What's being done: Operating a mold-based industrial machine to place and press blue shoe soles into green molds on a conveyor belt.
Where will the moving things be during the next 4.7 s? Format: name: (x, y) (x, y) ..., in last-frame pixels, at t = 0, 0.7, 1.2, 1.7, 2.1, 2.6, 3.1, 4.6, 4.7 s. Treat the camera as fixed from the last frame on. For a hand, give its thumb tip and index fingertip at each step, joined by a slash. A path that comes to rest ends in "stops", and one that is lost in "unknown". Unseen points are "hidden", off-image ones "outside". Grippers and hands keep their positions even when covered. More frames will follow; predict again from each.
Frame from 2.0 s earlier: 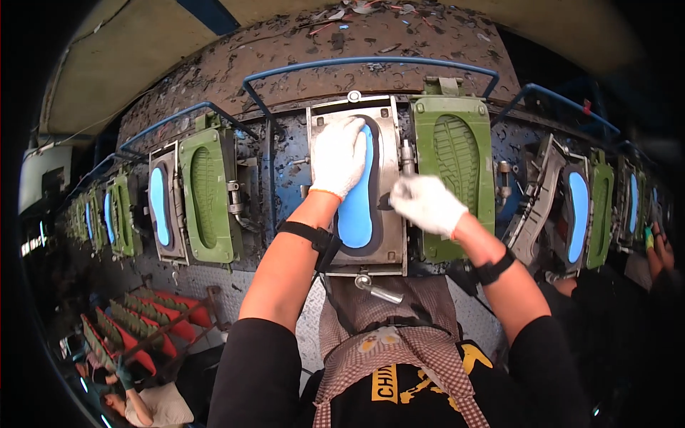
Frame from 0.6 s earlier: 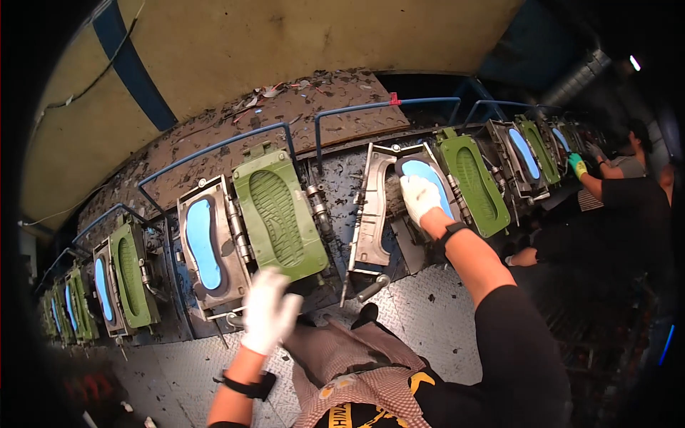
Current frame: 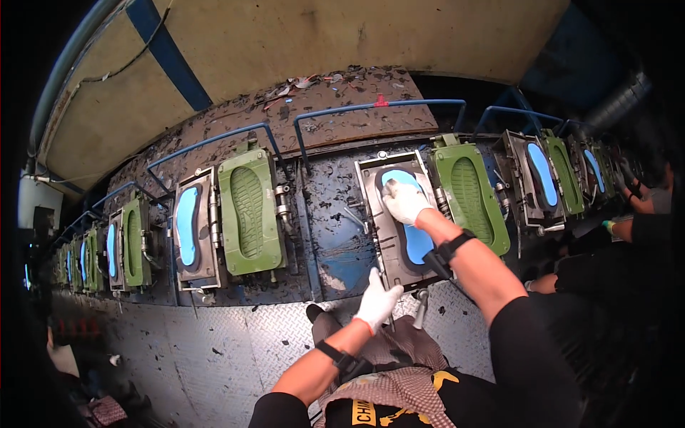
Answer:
blue insole with black rim: (409, 216) (405, 208) (405, 214) (404, 215) (400, 217) (396, 227) (405, 220) (412, 213) (412, 213)
left hand: (392, 281)/(363, 264) (411, 260)/(410, 247) (416, 275)/(417, 256) (418, 269)/(422, 257) (420, 273)/(436, 247) (339, 228)/(351, 233) (410, 201)/(406, 184) (510, 204)/(490, 193) (511, 204)/(490, 195)
right hand: (389, 189)/(391, 182) (424, 257)/(421, 245) (405, 212)/(405, 203) (415, 197)/(415, 185) (415, 296)/(411, 303) (435, 302)/(437, 301) (480, 287)/(478, 278) (517, 164)/(517, 164) (517, 164)/(516, 165)

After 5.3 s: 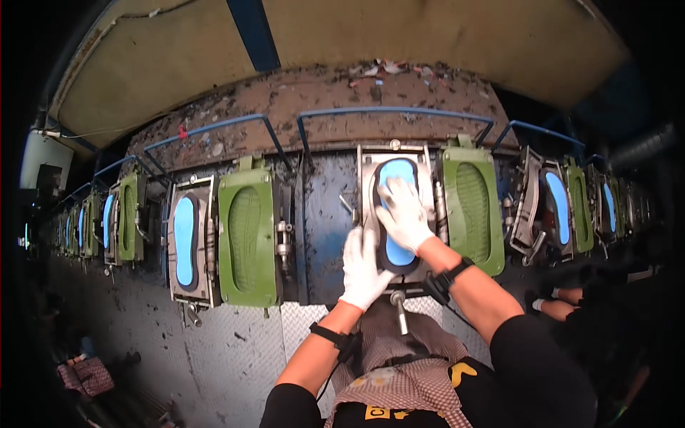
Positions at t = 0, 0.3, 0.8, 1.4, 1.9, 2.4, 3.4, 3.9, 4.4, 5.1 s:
blue insole with black rim: (398, 212) (397, 201) (397, 207) (399, 209) (398, 196) (399, 209) stops
left hand: (392, 266)/(368, 228) (391, 255)/(390, 246) (399, 274)/(402, 257) (401, 280)/(422, 245) (389, 243)/(388, 237) (399, 276)/(403, 255) (403, 260)/(418, 230) (337, 266)/(333, 278) (365, 259)/(363, 254) (366, 287)/(366, 286)
right hand: (377, 211)/(383, 188) (404, 253)/(407, 249) (384, 180)/(393, 169) (430, 286)/(433, 270) (401, 244)/(404, 238) (384, 187)/(395, 174) (416, 312)/(417, 309) (429, 294)/(428, 282) (458, 323)/(452, 316) (520, 310)/(513, 301)

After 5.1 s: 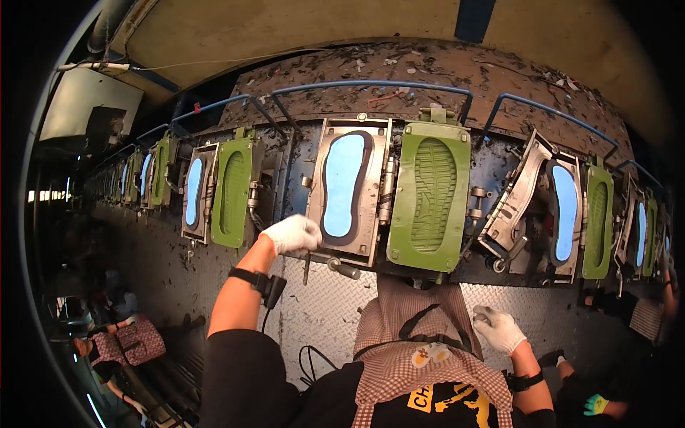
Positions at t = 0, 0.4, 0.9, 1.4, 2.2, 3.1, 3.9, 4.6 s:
blue insole with black rim: (565, 212) (564, 209) (554, 209) (579, 214) (569, 215) (561, 209) (566, 215) (566, 215)
hinged metal mold frame: (518, 198) (518, 198) (518, 188) (538, 213) (548, 212) stops
left hand: (312, 247)/(315, 246) (343, 331)/(337, 317) (499, 237)/(474, 206) (541, 267)/(510, 232) (552, 261)/(554, 248) (551, 264)/(559, 255) (486, 165)/(481, 176) (459, 212)/(461, 210)
right hand: (476, 323)/(477, 309) (541, 209)/(543, 197) (545, 187)/(542, 176) (591, 183)/(598, 159) (558, 260)/(559, 253) (583, 231)/(580, 223) (570, 302)/(570, 290) (573, 316)/(573, 316)

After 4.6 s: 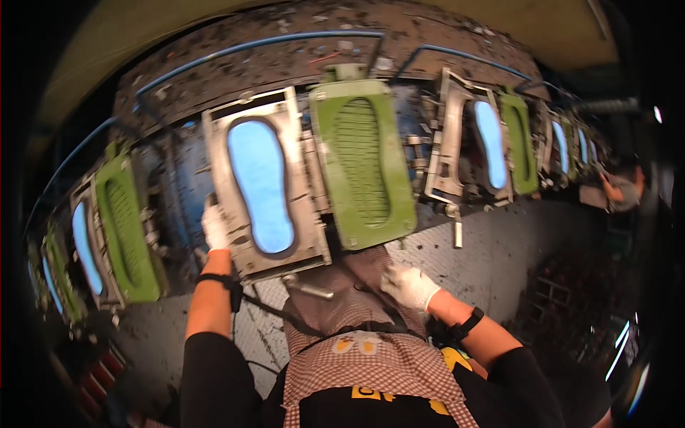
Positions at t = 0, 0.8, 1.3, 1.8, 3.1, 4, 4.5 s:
blue insole with black rim: (490, 144) (485, 145) (482, 145) (485, 145) (477, 148) (462, 143) (467, 150)
hinged metal mold frame: (448, 139) (448, 141) (467, 151) (481, 147) stops
left hand: (214, 205)/(221, 199) (468, 256)/(466, 245) (467, 201)/(444, 185) (483, 193)/(484, 168) (489, 191)/(491, 177) (487, 197)/(495, 176) (439, 123)/(425, 113)
right hand: (385, 286)/(389, 283) (468, 122)/(467, 115) (471, 123)/(464, 118) (483, 161)/(480, 140) (494, 169)/(494, 164) (491, 229)/(485, 235) (493, 218)/(494, 216)

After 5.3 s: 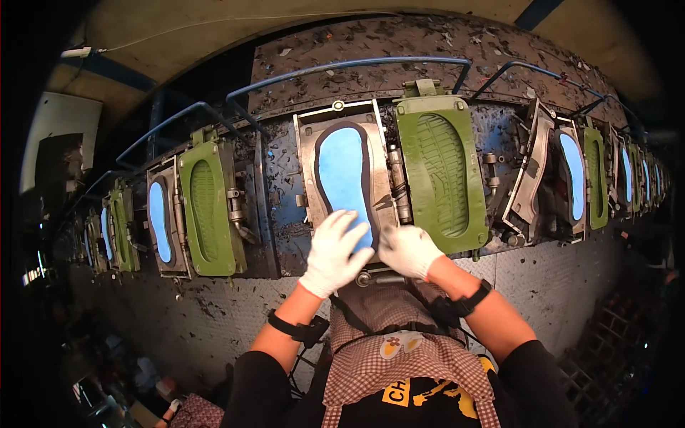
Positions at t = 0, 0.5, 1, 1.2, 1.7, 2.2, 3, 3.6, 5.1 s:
hinged metal mold frame: (531, 171) (531, 171) (532, 159) (534, 166) (551, 184) (568, 187) stops
left hand: (357, 244)/(354, 224) (371, 241)/(370, 221) (513, 206)/(500, 181) (521, 220)/(498, 197) (557, 233)/(529, 208) (564, 213)/(564, 204) (569, 231)/(575, 218) (568, 224)/(577, 209) (608, 197)/(600, 180)
right hand: (387, 243)/(392, 241) (544, 211)/(545, 203) (552, 154)/(549, 152) (547, 152)/(544, 152) (576, 162)/(579, 142) (567, 210)/(567, 206) (569, 166)/(568, 154) (571, 261)/(570, 259) (615, 161)/(613, 159)

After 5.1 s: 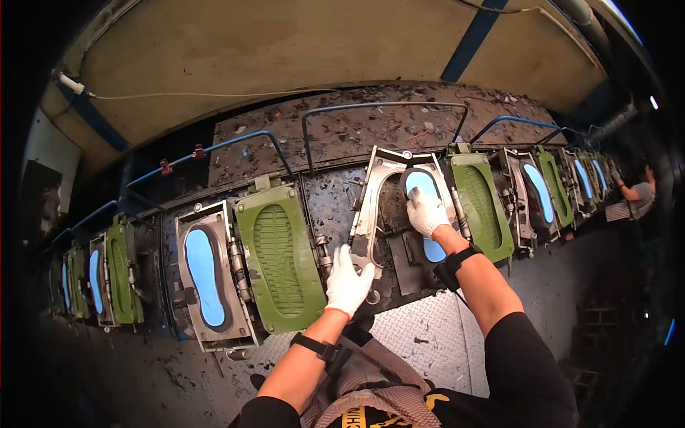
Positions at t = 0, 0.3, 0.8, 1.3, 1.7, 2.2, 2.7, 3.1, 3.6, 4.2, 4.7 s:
blue insole with black rim: (426, 214) (430, 218) (422, 214) (419, 214) (422, 227) (416, 225) (416, 228) (416, 228) (418, 217) (412, 221) (417, 223)
hinged metal mold frame: (367, 214) (400, 227) stops
left hand: (366, 268)/(345, 247) (422, 287)/(390, 271) (433, 267)/(433, 245) (434, 262)/(429, 253) (440, 279)/(441, 261) (443, 271)/(453, 247) (349, 212)/(350, 212) (377, 282)/(374, 280) (421, 251)/(415, 253) (417, 258)/(410, 262) (415, 264)/(410, 265)
right hand: (412, 200)/(414, 198) (411, 199)/(413, 197) (434, 255)/(431, 232) (433, 246)/(437, 245) (402, 196)/(407, 190) (448, 293)/(443, 300) (463, 307)/(461, 303) (458, 307)/(458, 298) (481, 287)/(466, 272) (496, 286)/(482, 273) (465, 272)/(452, 256)

